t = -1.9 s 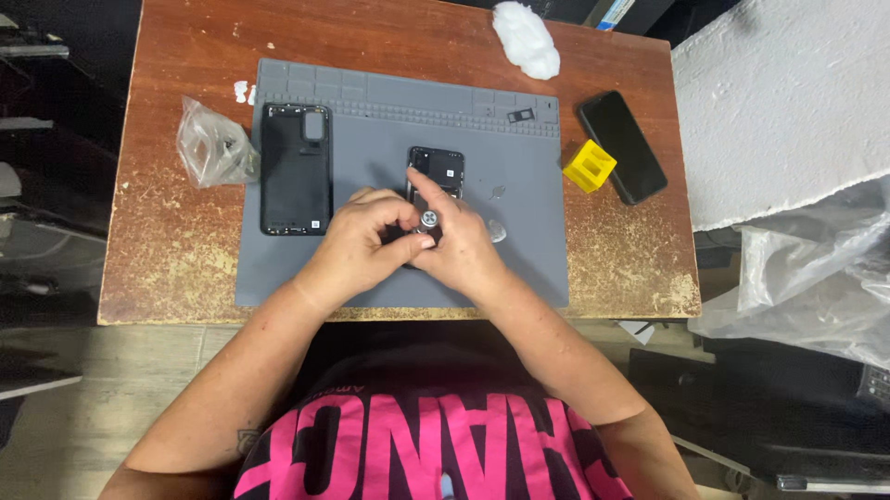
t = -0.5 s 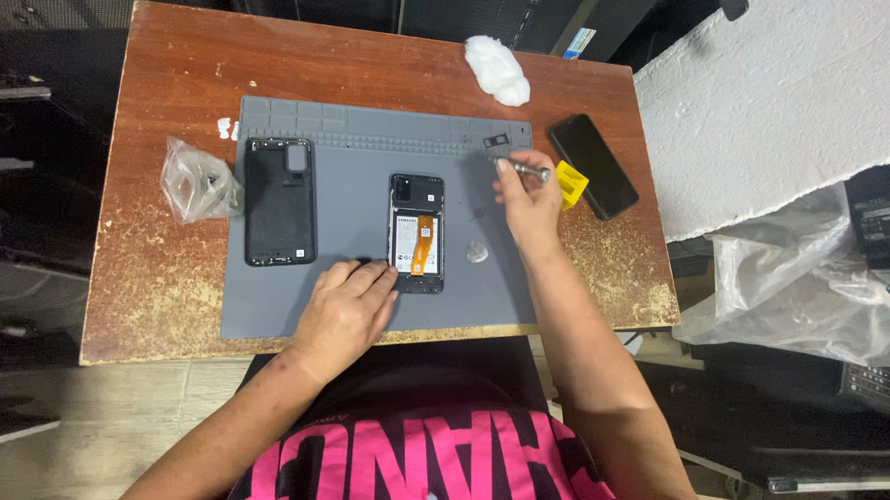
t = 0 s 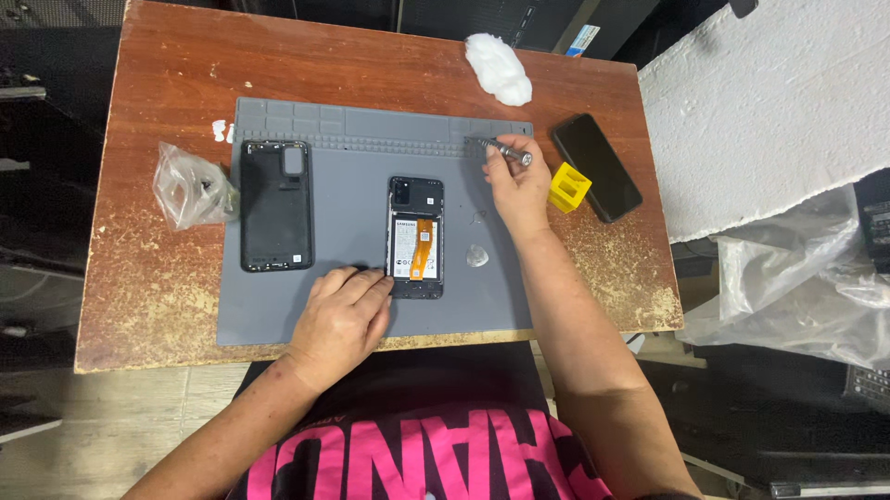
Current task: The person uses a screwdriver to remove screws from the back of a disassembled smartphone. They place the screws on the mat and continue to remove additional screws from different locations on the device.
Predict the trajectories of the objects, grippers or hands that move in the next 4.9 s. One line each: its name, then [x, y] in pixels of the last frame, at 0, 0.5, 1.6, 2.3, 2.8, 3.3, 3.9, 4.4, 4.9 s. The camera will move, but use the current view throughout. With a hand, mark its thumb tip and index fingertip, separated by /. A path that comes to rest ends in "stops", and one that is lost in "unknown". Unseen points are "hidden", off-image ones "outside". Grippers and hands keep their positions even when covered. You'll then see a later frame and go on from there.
silver precision screwdriver: [508, 151] [514, 166] [439, 280] [440, 278] [441, 282] [442, 284] [438, 289] stops
left hand: [387, 299]/[392, 283] [385, 298]/[389, 290] [379, 314]/[381, 304] [384, 304]/[387, 294] [387, 299]/[387, 298] stops
right hand: [492, 151]/[500, 144] [507, 164]/[510, 159] [431, 283]/[433, 276] [434, 276]/[434, 273] [434, 281]/[434, 275] [435, 282]/[435, 277] [431, 292]/[433, 281] [430, 292]/[433, 284] [423, 295]/[427, 287]

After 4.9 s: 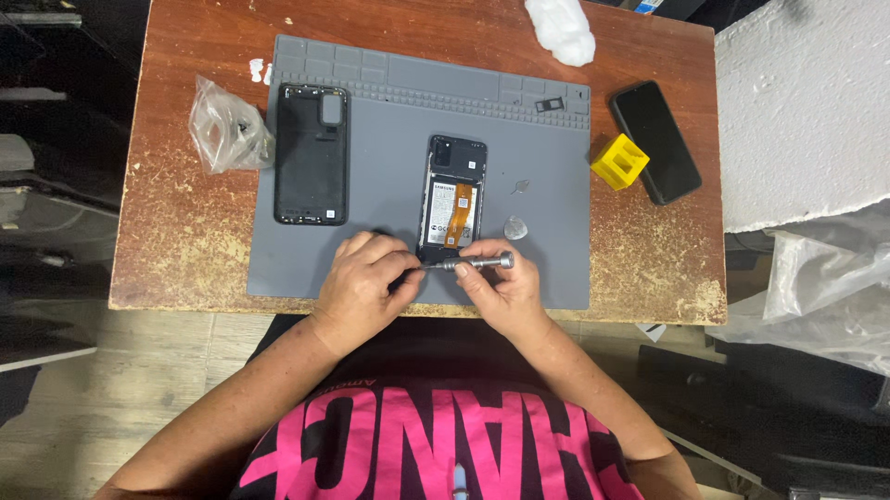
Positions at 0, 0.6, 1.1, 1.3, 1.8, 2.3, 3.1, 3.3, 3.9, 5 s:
silver precision screwdriver: [473, 262] [479, 250] [462, 239] [459, 240] [458, 239] [454, 241] [435, 235] stops
left hand: [418, 271]/[417, 267] [418, 273]/[416, 268] [428, 295]/[434, 269] [427, 292]/[435, 269] [425, 293]/[434, 270] [425, 293]/[432, 273] [436, 250]/[428, 239] [433, 251]/[438, 247] [438, 260]/[449, 235] [439, 254]/[436, 245]
right hand: [456, 265]/[461, 257] [471, 243]/[469, 241] [444, 238]/[447, 234] [441, 241]/[447, 234] [433, 244]/[444, 234] [427, 246]/[440, 234] [416, 256]/[430, 230] [423, 261]/[421, 190] [416, 263]/[425, 182] [414, 261]/[427, 189]

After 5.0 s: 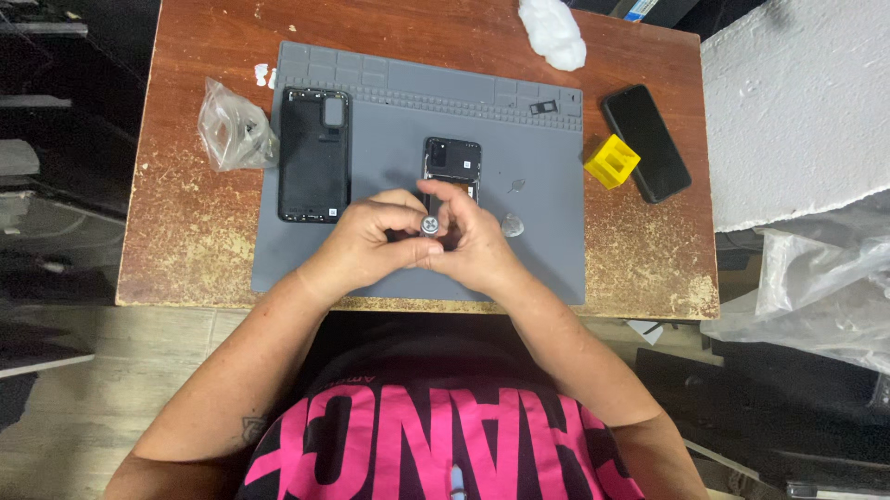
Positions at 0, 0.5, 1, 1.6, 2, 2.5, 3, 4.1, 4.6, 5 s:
silver precision screwdriver: [430, 229] [431, 227] [431, 225] [457, 226] [555, 184] [569, 113] [557, 116] [505, 265] [500, 270] [497, 270]
left hand: [439, 247]/[436, 239] [439, 255]/[431, 230] [441, 250]/[437, 233] [416, 245]/[428, 215] [421, 279]/[428, 262] [416, 281]/[422, 266] [415, 276]/[424, 262] [418, 275]/[418, 268] [416, 277]/[416, 271] [420, 276]/[423, 266]
right hand: [414, 257]/[427, 187] [421, 255]/[428, 187] [422, 254]/[431, 192] [421, 248]/[444, 187] [531, 171]/[543, 172] [546, 111]/[555, 105] [536, 117]/[544, 107] [485, 269]/[489, 250] [484, 273]/[483, 256] [476, 273]/[476, 254]

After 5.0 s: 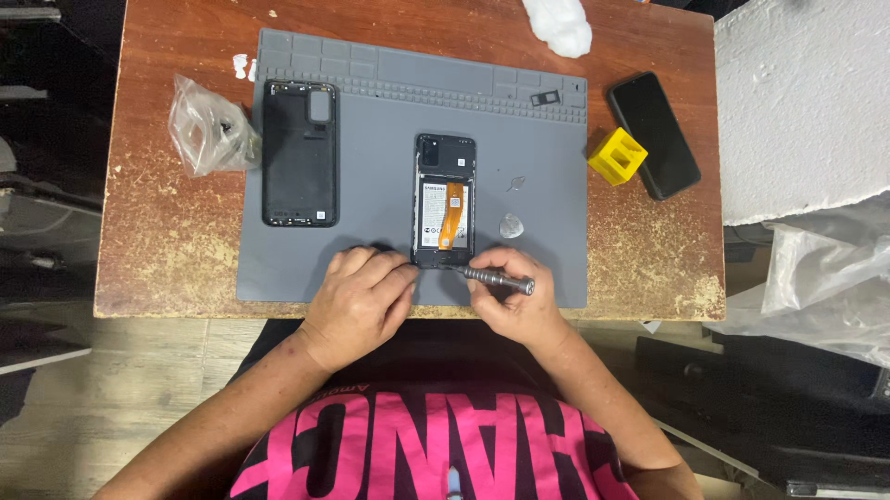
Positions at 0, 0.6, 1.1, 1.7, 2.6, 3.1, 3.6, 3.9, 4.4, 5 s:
silver precision screwdriver: [495, 278] [495, 277] [492, 275] [490, 270] [493, 270] [488, 266] [478, 258] [462, 248] [458, 253] [448, 233]
left hand: [414, 286]/[417, 275] [421, 290]/[433, 267] [421, 289]/[433, 265] [422, 288]/[439, 261] [423, 284]/[433, 266] [421, 285]/[433, 266] [422, 285]/[430, 262] [416, 283]/[427, 260] [465, 279]/[453, 249] [460, 259]/[443, 243]
right hand: [473, 281]/[473, 262] [474, 280]/[474, 262] [469, 280]/[471, 262] [464, 275]/[468, 261] [471, 271]/[473, 259] [462, 271]/[464, 257] [456, 265]/[457, 247] [445, 263]/[444, 249] [440, 270]/[459, 253] [441, 259]/[462, 188]

